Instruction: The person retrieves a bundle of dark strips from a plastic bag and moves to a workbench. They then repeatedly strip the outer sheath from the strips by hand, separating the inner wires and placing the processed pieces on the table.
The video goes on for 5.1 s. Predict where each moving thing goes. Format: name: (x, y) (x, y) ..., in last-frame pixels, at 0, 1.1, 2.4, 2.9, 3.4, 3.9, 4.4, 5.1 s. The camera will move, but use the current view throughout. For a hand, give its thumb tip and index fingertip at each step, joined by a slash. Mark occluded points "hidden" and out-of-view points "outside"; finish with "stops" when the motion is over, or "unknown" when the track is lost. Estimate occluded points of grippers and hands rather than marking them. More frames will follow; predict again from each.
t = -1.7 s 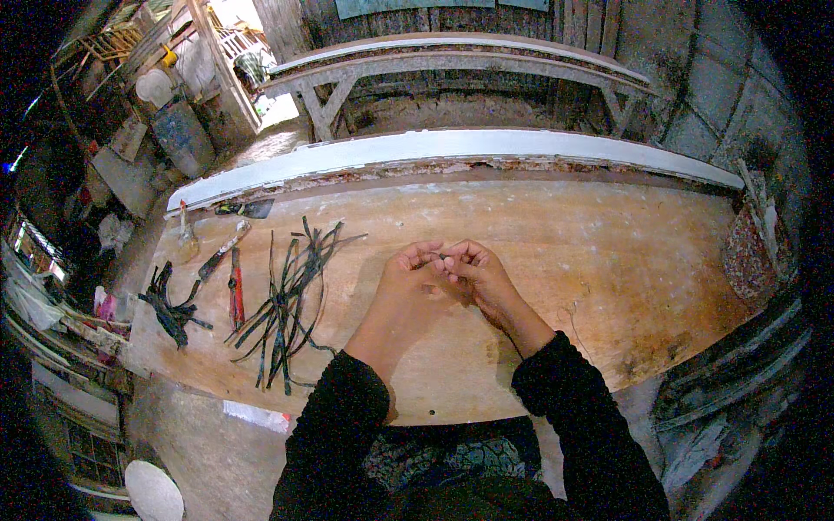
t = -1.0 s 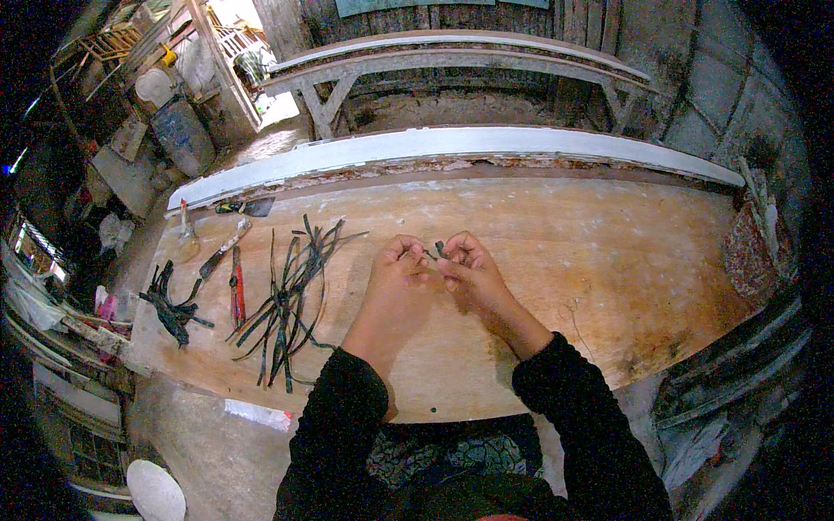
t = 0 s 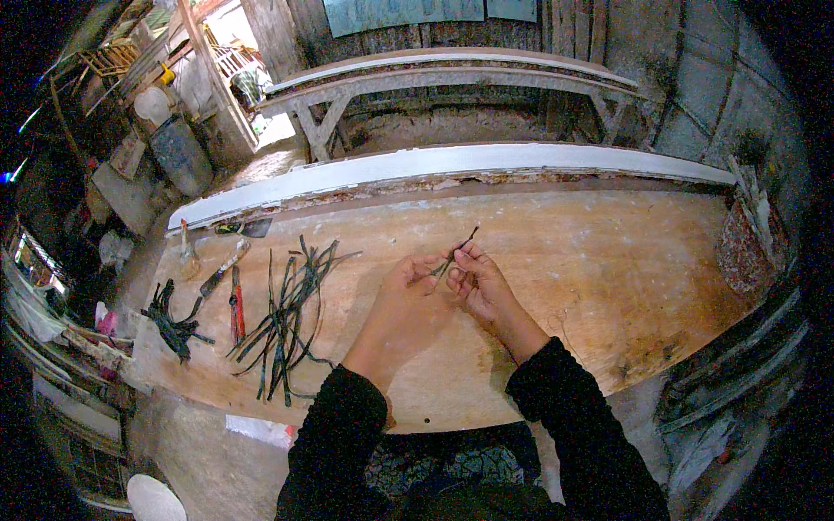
dark sheathed wire strip: (453, 254) (422, 261) (439, 257) (436, 262) (413, 278) (453, 271) (402, 275) (457, 275)
left hand: (442, 278)/(439, 260) (403, 266)/(388, 247) (420, 280)/(406, 254) (410, 273)/(407, 267) (399, 266)/(389, 253) (442, 300)/(437, 281) (387, 263)/(380, 260) (445, 306)/(439, 294)
right hand: (457, 255)/(454, 250) (440, 274)/(440, 266) (444, 276)/(449, 274) (462, 257)/(466, 253) (432, 299)/(434, 294) (463, 256)/(469, 250) (427, 290)/(426, 290) (465, 260)/(462, 249)

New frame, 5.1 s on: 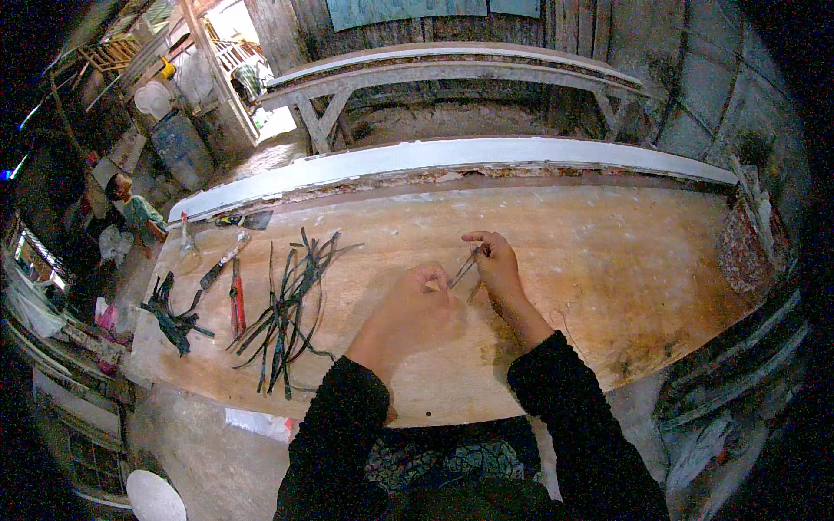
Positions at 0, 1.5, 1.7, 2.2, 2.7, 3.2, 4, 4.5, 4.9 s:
dark sheathed wire strip: (463, 268) (435, 254) (410, 268) (447, 261) (466, 265) (400, 266) (466, 273) (424, 257) (426, 270)
left hand: (450, 298)/(444, 286) (410, 259)/(406, 262) (401, 255)/(400, 256) (442, 286)/(439, 285) (463, 298)/(458, 296) (396, 251)/(389, 253) (467, 302)/(460, 305) (396, 256)/(391, 257) (412, 262)/(414, 258)
right hand: (471, 253)/(468, 242) (462, 252)/(467, 250) (433, 287)/(436, 286) (458, 258)/(463, 255) (470, 245)/(470, 240) (428, 297)/(421, 295) (463, 252)/(462, 247) (453, 265)/(456, 265) (443, 288)/(446, 284)

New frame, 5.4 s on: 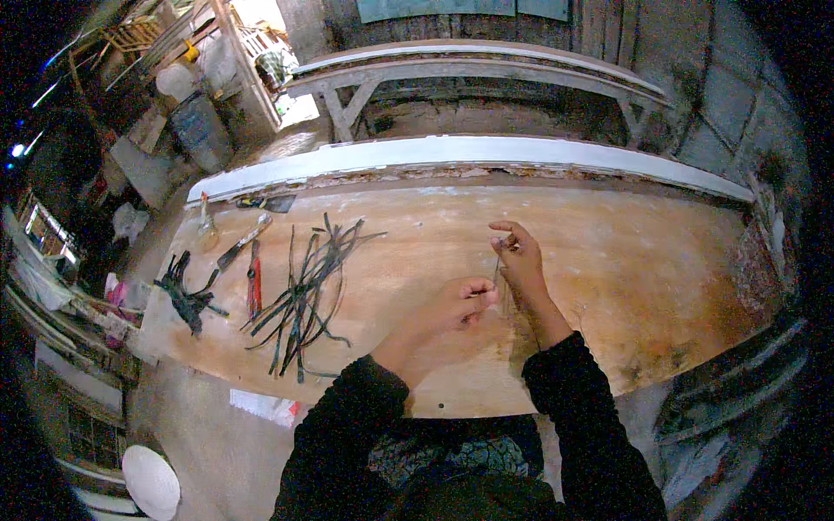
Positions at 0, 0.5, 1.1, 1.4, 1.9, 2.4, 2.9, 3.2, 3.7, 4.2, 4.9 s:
dark sheathed wire strip: (496, 268) (428, 253) (472, 217) (467, 237) (476, 236) stops
dark sheathed wire strip: (339, 292) (339, 292) (378, 280) (400, 274) (436, 263) (457, 232) (470, 220) (489, 195) (488, 211) (480, 205) (431, 203)
left hand: (497, 301)/(492, 305) (413, 234)/(414, 238) (361, 254)/(347, 248) (348, 273)/(342, 263) (418, 269)/(418, 262) (413, 250)/(412, 248) (410, 245)/(409, 240) (444, 253)/(443, 251) (457, 263)/(459, 260) (457, 264)/(460, 260) (443, 254)/(447, 253)
right hand: (493, 243)/(493, 233) (470, 266)/(476, 268) (493, 247)/(499, 248) (499, 242)/(507, 234) (453, 279)/(457, 280) (532, 218)/(523, 225) (542, 211)/(534, 203) (480, 246)/(479, 249) (466, 258)/(473, 261) (464, 256)/(471, 256) (460, 276)/(457, 261)

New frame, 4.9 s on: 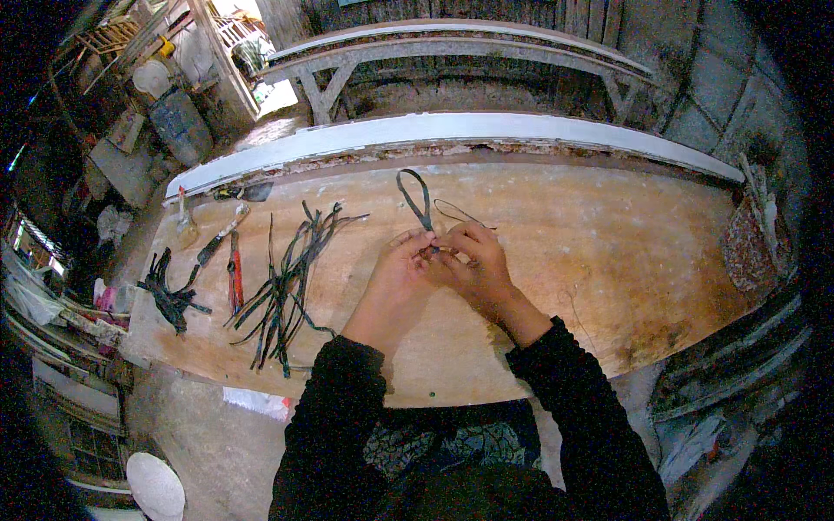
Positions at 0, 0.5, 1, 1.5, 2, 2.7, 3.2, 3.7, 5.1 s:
dark sheathed wire strip: (410, 182) (388, 198) (390, 190) (408, 183) (461, 190) (442, 265) (441, 238) (442, 245) (445, 258)
left hand: (426, 235)/(430, 234) (431, 237)/(432, 233) (429, 235)/(423, 232) (430, 234)/(424, 232) (437, 238)/(437, 237) (446, 252)/(441, 239) (439, 243)/(431, 226) (437, 244)/(430, 230) (422, 232)/(421, 233)
right hand: (445, 258)/(441, 243) (445, 247)/(447, 243) (445, 242)/(442, 238) (447, 238)/(448, 244) (445, 248)/(454, 239) (452, 234)/(452, 240) (447, 240)/(442, 235) (442, 246)/(441, 246) (440, 248)/(455, 245)

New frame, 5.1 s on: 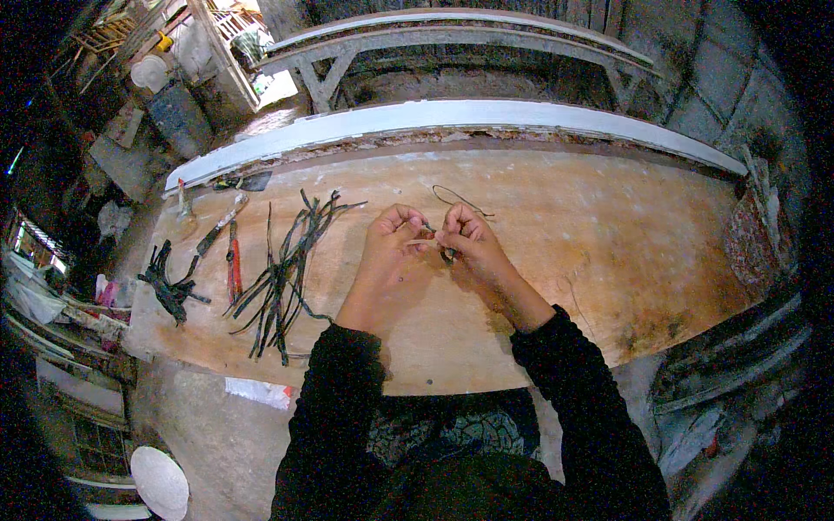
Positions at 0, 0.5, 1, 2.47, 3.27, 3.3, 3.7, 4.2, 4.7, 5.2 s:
dark sheathed wire strip: (442, 245) (430, 220) (420, 228) (460, 230) (416, 227) (420, 222) (462, 232) (405, 234) (466, 230) (406, 224)
left hand: (419, 219)/(418, 220) (431, 221)/(432, 223) (422, 220)/(423, 225) (450, 255)/(447, 220) (397, 220)/(388, 199) (403, 223)/(393, 198) (447, 258)/(455, 230) (394, 215)/(389, 213) (456, 260)/(452, 258) (384, 212)/(378, 212)
right hand: (437, 234)/(452, 231) (433, 232)/(438, 236) (429, 239)/(439, 249) (463, 219)/(468, 202) (431, 252)/(428, 252) (435, 245)/(434, 244) (472, 214)/(474, 209) (422, 262)/(421, 259) (468, 213)/(473, 206) (434, 249)/(433, 244)

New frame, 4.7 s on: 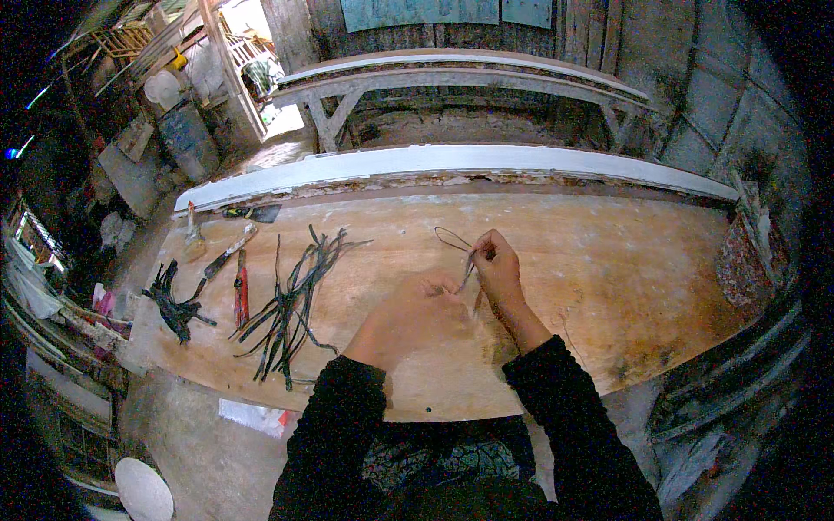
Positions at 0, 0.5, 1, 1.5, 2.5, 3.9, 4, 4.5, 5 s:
dark sheathed wire strip: (468, 270) (412, 263) (433, 260) (467, 272) (410, 270) (408, 273) (409, 269) (477, 276) (442, 253)
left hand: (458, 297)/(454, 295) (391, 250)/(385, 250) (422, 266)/(420, 265) (460, 302)/(456, 300) (402, 255)/(399, 257) (404, 253)/(400, 255) (404, 255)/(400, 256) (474, 307)/(471, 307) (418, 257)/(415, 262)
right hand: (470, 254)/(474, 248) (438, 286)/(437, 282) (438, 284)/(446, 286) (475, 251)/(478, 247) (428, 304)/(429, 304) (425, 300)/(422, 294) (427, 301)/(427, 296) (476, 251)/(481, 247) (468, 254)/(472, 253)

